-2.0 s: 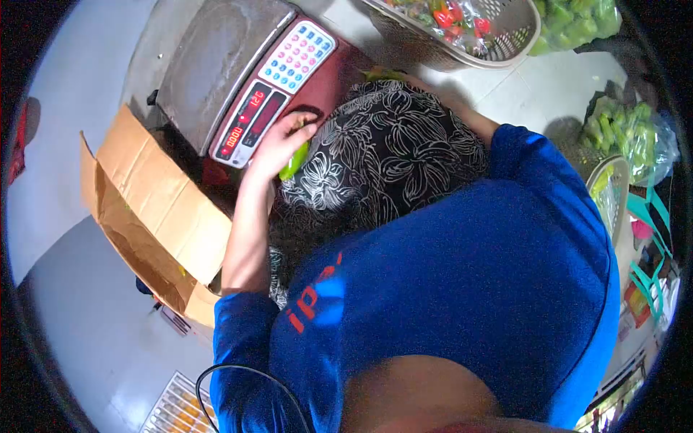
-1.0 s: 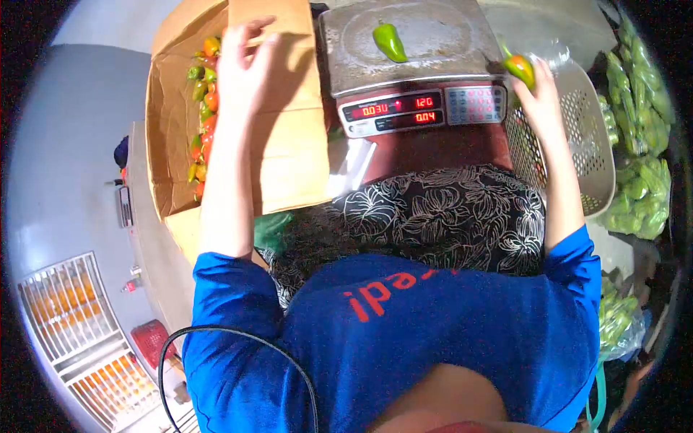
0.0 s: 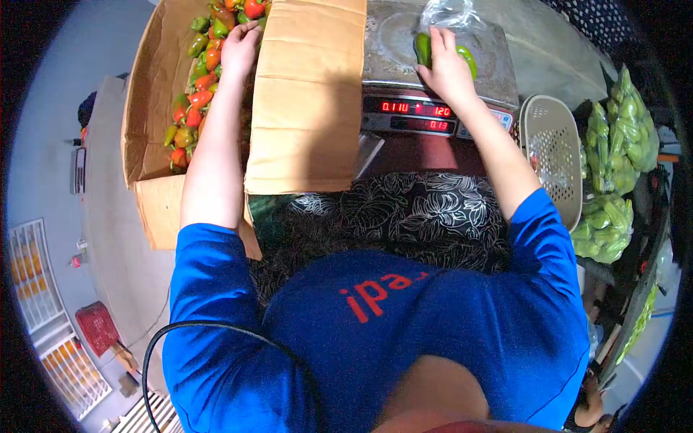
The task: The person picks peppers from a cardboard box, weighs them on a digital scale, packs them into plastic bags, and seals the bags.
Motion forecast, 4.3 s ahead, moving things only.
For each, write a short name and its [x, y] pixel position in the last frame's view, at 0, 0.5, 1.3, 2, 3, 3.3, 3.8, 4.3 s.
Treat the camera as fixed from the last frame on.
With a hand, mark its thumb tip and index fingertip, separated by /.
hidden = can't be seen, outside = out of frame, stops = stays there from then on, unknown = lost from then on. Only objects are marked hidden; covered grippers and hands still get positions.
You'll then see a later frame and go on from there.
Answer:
yellow-orange pepper: hidden hidden outside [233, 1] outside [458, 48] [472, 76] [472, 76]
small red-orange pepper: hidden hidden hidden hidden outside [414, 6] [455, 35] hidden
clear plastic bag: [449, 14] [399, 11] [351, 222] [350, 226] [356, 234] [352, 225] [370, 220] [389, 196]
left hand: [258, 28]/[256, 25] [250, 38]/[245, 36] outside/[211, 7] [231, 5]/[231, 6] outside [443, 54]/[445, 30] [470, 60]/[470, 37] [384, 209]/[376, 176]
right hand: [424, 65]/[434, 30] [417, 67]/[424, 26] [374, 246]/[370, 238] [372, 245]/[365, 239] [380, 253]/[374, 246] [374, 254]/[368, 245] [388, 217]/[386, 215] [388, 203]/[382, 207]

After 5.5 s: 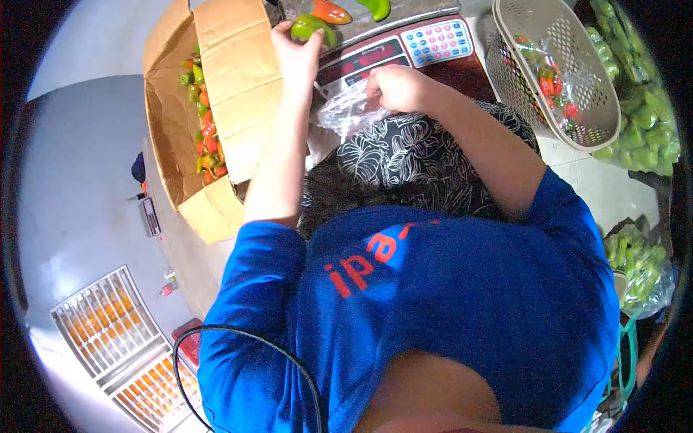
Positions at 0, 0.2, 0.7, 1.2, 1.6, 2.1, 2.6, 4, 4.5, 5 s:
plump green pepper: [312, 29] [350, 78] [389, 110] [390, 101] [394, 99] [398, 96] [401, 93] [387, 106] [391, 107] [396, 107]
curved green pepper with orange patch: [375, 6] [375, 6] [375, 6] [375, 6] [375, 6] [377, 7] [348, 13] hidden hidden hidden
yellow-orange pepper: [330, 13] [330, 13] [329, 23] [337, 29] [370, 88] [387, 107] [397, 107] hidden hidden hidden
clear plastic bag: [350, 109] [370, 109] [371, 101] [375, 86] [373, 109] [365, 90] [376, 88] [373, 107] [355, 137] [356, 125]
left hand: [325, 31]/[291, 21] [360, 95]/[330, 71] [312, 16]/[299, 18] [336, 37]/[301, 23] [377, 99]/[363, 76] [369, 4]/outside [362, 10]/outside [366, 125]/[363, 108] [354, 135]/[359, 121] outside
right hand: [382, 98]/[369, 94] [385, 101]/[362, 90] [386, 97]/[361, 78] [383, 82]/[364, 59] [374, 94]/[358, 68] [382, 69]/[364, 52] [392, 63]/[372, 49] [347, 173]/[335, 154] [355, 110]/[351, 103] [370, 118]/[350, 119]

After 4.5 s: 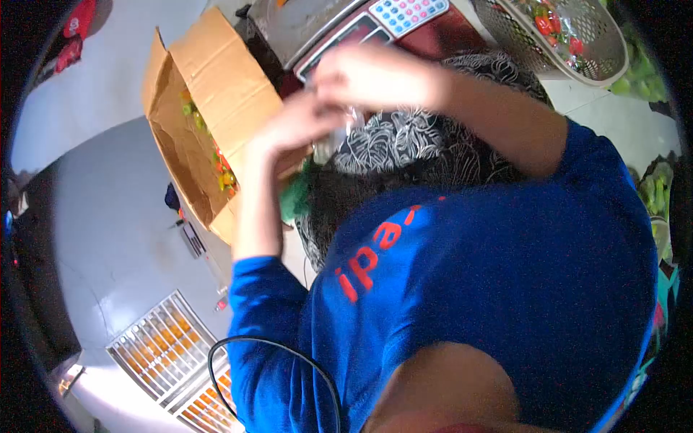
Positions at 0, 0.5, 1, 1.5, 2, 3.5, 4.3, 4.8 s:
plump green pepper: [379, 83] [383, 82] [388, 81] [396, 78] [403, 75] [358, 185] [392, 179] [358, 186]
curved green pepper with orange patch: hidden hidden [378, 70] hidden hidden hidden [382, 151] [347, 150]
yellow-orange pepper: hidden hidden [355, 89] [364, 82] [373, 75] [328, 196] [372, 193] [334, 193]
small red-orange pepper: [281, 2] outside [284, 3] hidden hidden hidden hidden hidden
clear plastic bag: [344, 124] [345, 112] [359, 72] [388, 73] [371, 78] [338, 172] [370, 176] [340, 178]
left hand: [344, 122]/[347, 107] outside [294, 3]/outside [360, 104]/[350, 84] [328, 104]/[316, 91] [335, 134]/[321, 108] [188, 119]/[211, 111] [163, 182]/[165, 162]
right hand: [332, 99]/[329, 92] [356, 101]/[337, 107] [351, 48]/[327, 36] [341, 117]/[303, 103] [361, 120]/[360, 118] [305, 132]/[205, 97] [318, 154]/[344, 161] [323, 120]/[327, 126]

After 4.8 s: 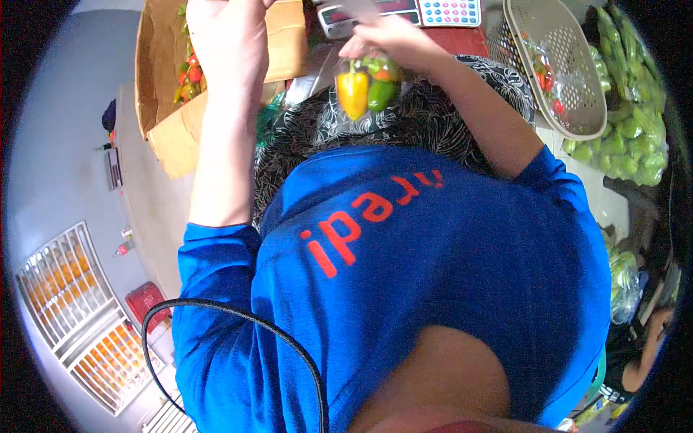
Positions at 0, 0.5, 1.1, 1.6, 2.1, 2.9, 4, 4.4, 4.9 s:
plump green pepper: [381, 95] [372, 82] hidden hidden hidden hidden hidden hidden hidden
curved green pepper with orange patch: [378, 65] [380, 54] [363, 63] [348, 41] [350, 50] [362, 53] hidden hidden hidden
yellow-orange pepper: [352, 93] [344, 72] hidden hidden [328, 41] hidden [376, 53] [337, 47] [381, 112]
clear plastic bag: [366, 81] [370, 57] [371, 56] [365, 54] [363, 46] [369, 48] [389, 43] [360, 41] [389, 78]
left hand: outside [327, 40]/[367, 36] [322, 3]/outside [301, 40]/[341, 32] [332, 55]/[358, 54] [277, 40]/[310, 32] [286, 39]/[315, 32] [274, 32]/[310, 21] [384, 33]/[376, 9]
right hand: [353, 41]/[347, 51] [382, 1]/[348, 15] [362, 45]/[350, 43] [386, 5]/[357, 11] outside/[361, 5] [396, 1]/[370, 8] outside outside/[358, 11] [352, 78]/[342, 76]

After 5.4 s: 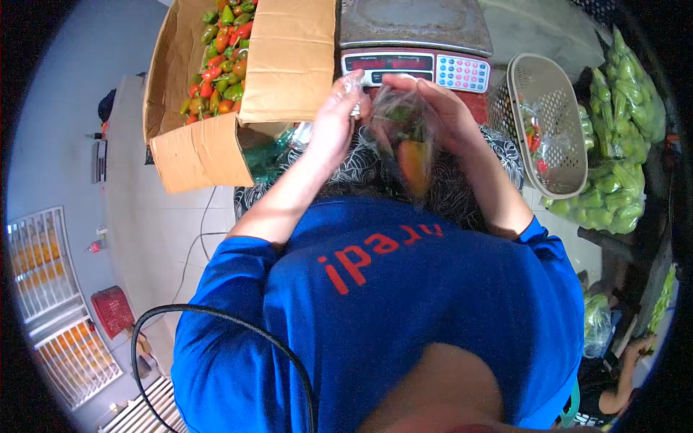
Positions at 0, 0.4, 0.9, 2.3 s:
yellow-orange pepper: [413, 166] hidden hidden [392, 136]
clear plastic bag: [404, 135] outside [306, 157] [390, 123]
left hand: [358, 88]/[364, 74] [302, 26]/[293, 0] outside [358, 53]/[362, 47]
right hand: [421, 81]/[387, 84] [402, 48]/outside [477, 117]/outside [382, 101]/[378, 83]

